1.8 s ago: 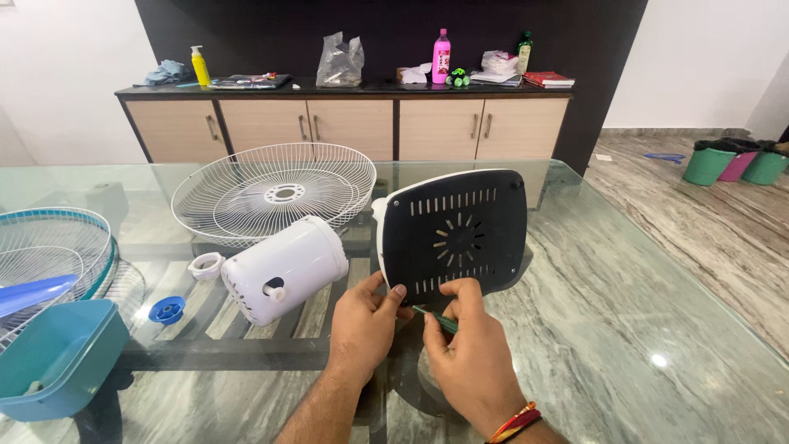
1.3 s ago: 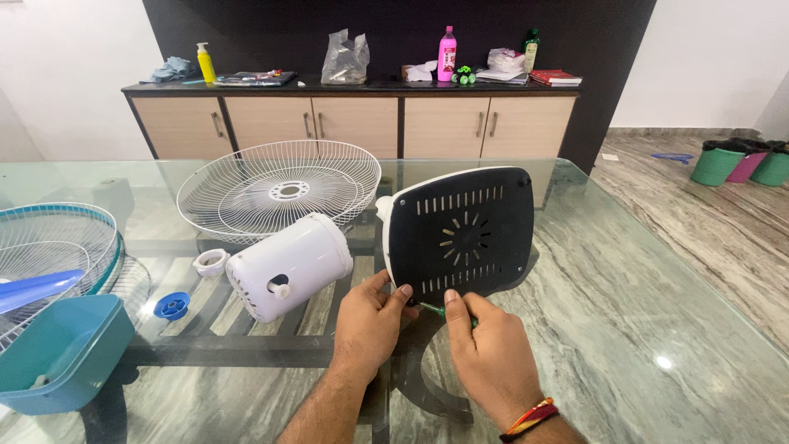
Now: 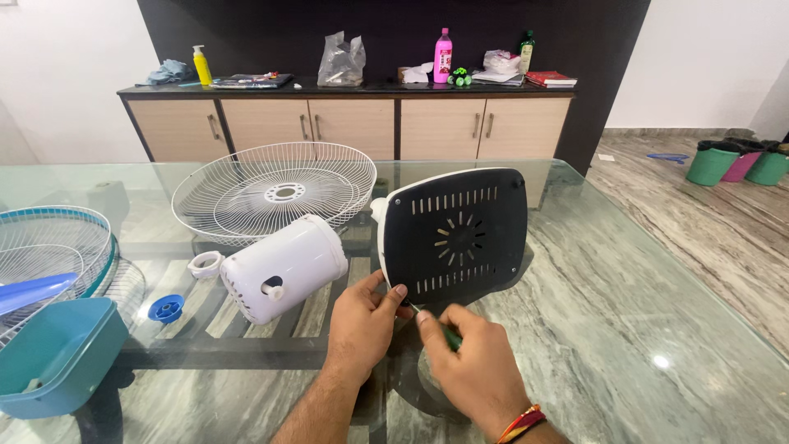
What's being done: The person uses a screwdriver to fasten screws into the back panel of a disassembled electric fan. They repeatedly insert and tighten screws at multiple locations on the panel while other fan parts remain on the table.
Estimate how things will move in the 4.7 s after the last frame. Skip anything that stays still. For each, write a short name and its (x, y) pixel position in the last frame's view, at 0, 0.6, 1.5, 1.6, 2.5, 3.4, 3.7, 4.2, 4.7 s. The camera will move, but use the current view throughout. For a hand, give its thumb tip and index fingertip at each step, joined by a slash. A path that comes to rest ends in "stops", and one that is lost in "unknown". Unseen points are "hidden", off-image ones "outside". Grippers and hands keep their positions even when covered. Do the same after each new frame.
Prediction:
green screwdriver: (444, 331) (440, 329) (440, 331) (436, 331) (437, 331) (451, 340) (430, 318) (440, 329) (438, 328)
right hand: (422, 318)/(436, 352) (417, 319)/(432, 342) (424, 324)/(433, 344) (422, 327)/(430, 333) (416, 327)/(426, 328) (421, 317)/(415, 317) (434, 311)/(436, 344) (422, 324)/(426, 329) (423, 322)/(426, 328)

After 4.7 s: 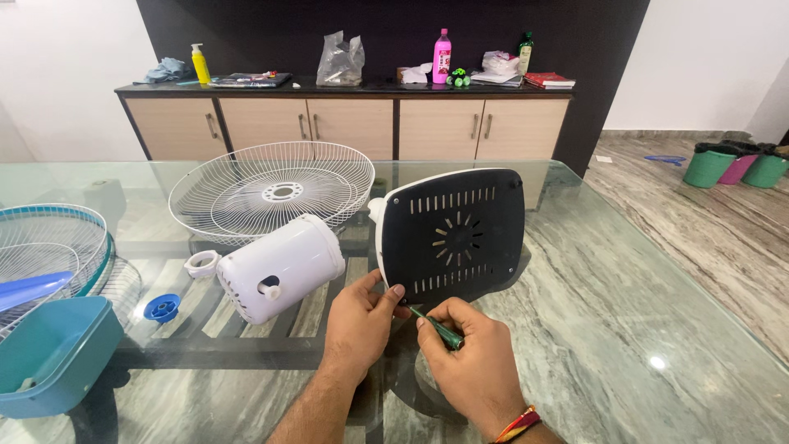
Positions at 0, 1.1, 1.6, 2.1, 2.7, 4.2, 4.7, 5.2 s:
left hand: (400, 289)/(401, 277) (400, 288)/(399, 276) (401, 288)/(397, 275) (405, 297)/(390, 276) (399, 297)/(392, 273) (383, 325)/(379, 314) (380, 322)/(388, 305) (379, 283)/(365, 273)
right hand: (423, 322)/(425, 328) (419, 328)/(420, 326) (426, 315)/(431, 345) (421, 329)/(419, 316) (421, 328)/(424, 321) (405, 321)/(413, 330) (412, 312)/(415, 326) (415, 313)/(420, 343)

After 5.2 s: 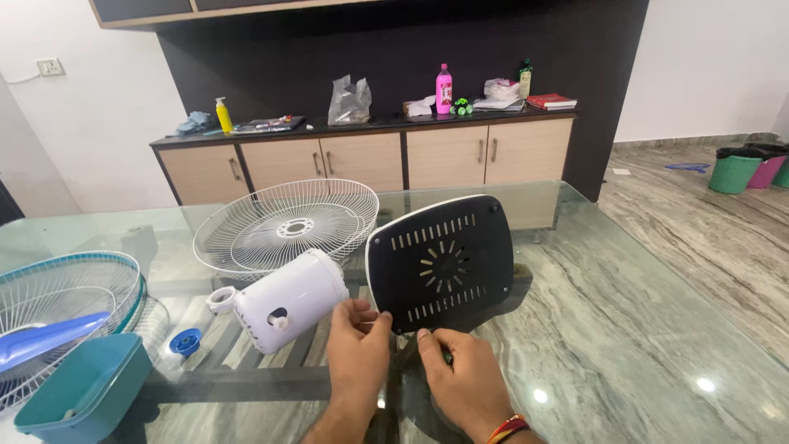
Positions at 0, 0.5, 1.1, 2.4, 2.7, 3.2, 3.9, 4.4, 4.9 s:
green screwdriver: (445, 354) (434, 351) (434, 348) (444, 356) (439, 355) (445, 353) (449, 350) (457, 339) (459, 342)
left hand: (389, 311)/(375, 302) (397, 311)/(383, 293) (403, 316)/(386, 292) (406, 315)/(389, 291) (406, 316)/(391, 292) (406, 318)/(391, 292) (408, 315)/(391, 292) (403, 308)/(388, 292) (401, 307)/(389, 291)
right hand: (423, 339)/(430, 369) (421, 343)/(427, 360) (429, 340)/(432, 368) (428, 349)/(427, 357) (421, 350)/(418, 347) (434, 356)/(424, 345) (437, 355)/(426, 351) (440, 341)/(438, 342) (448, 347)/(445, 338)

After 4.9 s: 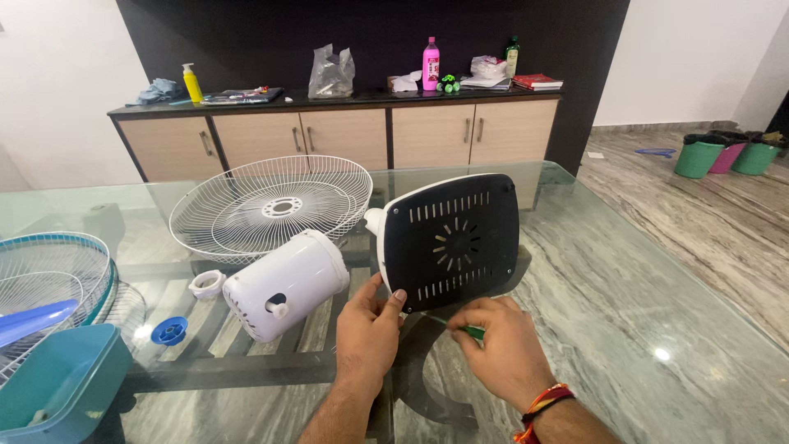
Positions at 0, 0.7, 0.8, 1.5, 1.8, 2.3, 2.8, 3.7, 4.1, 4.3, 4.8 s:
small black rubber foot: hidden (408, 310) (406, 312) (420, 335) (422, 324) (417, 322) (420, 318) (428, 313) (415, 317) stops
left hand: (402, 291)/(387, 275) (402, 295)/(390, 274) (402, 295)/(390, 274) (394, 295)/(373, 282) (389, 293)/(378, 307) (400, 319)/(409, 306) (396, 316)/(415, 320) (422, 310)/(425, 308) (409, 309)/(415, 309) (408, 310)/(415, 308) (409, 316)/(405, 309)
right hand: (450, 331)/(447, 322) (406, 321)/(411, 314) (408, 322)/(413, 313) (421, 351)/(414, 331) (422, 336)/(418, 314) (422, 334)/(415, 313) (422, 329)/(415, 307) (433, 319)/(429, 318) (422, 324)/(422, 318) (421, 324)/(416, 305) (419, 319)/(416, 314)

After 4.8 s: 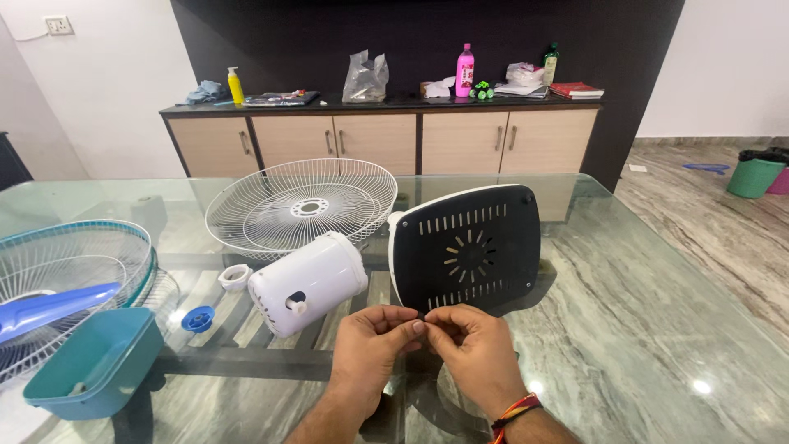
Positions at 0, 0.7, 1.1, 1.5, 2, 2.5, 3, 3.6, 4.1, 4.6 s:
small black rubber foot: (423, 319) (412, 305) hidden hidden hidden (375, 402) (390, 329) hidden hidden (89, 382)
left hand: (419, 323)/(416, 316) (395, 304)/(412, 297) (414, 307)/(419, 304) (410, 311)/(414, 319) (414, 328)/(413, 328) (380, 310)/(386, 318) (368, 325)/(389, 332) (319, 310)/(320, 314) (92, 324)/(72, 338) (282, 271)/(276, 269)
right hand: (428, 327)/(426, 322) (428, 310)/(420, 309) (422, 315)/(418, 311) (421, 320)/(418, 315) (428, 336)/(430, 323) (392, 433)/(384, 413) (398, 354)/(386, 306) (397, 348)/(392, 324) (396, 342)/(394, 324) (445, 324)/(444, 312)

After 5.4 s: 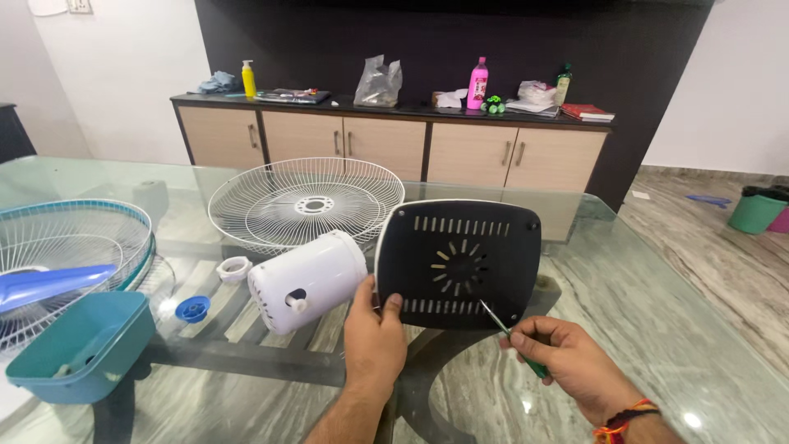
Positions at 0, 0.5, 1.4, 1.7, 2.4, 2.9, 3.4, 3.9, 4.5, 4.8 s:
green screwdriver: (515, 342) (526, 322) (474, 338) (480, 337) (478, 341) (467, 340) (464, 344) (462, 340) (462, 340) (465, 349)
left hand: (396, 293)/(383, 276) (386, 278)/(386, 267) (429, 291)/(421, 285) (427, 300)/(427, 305) stops
right hand: (512, 335)/(508, 344) (523, 327)/(520, 329) (460, 349)/(467, 350) (468, 342)/(470, 350) (461, 345)/(469, 365) (461, 326)/(473, 375) (448, 343)/(464, 354) (456, 329)/(474, 362) (457, 336)/(471, 376) (451, 338)/(468, 379)

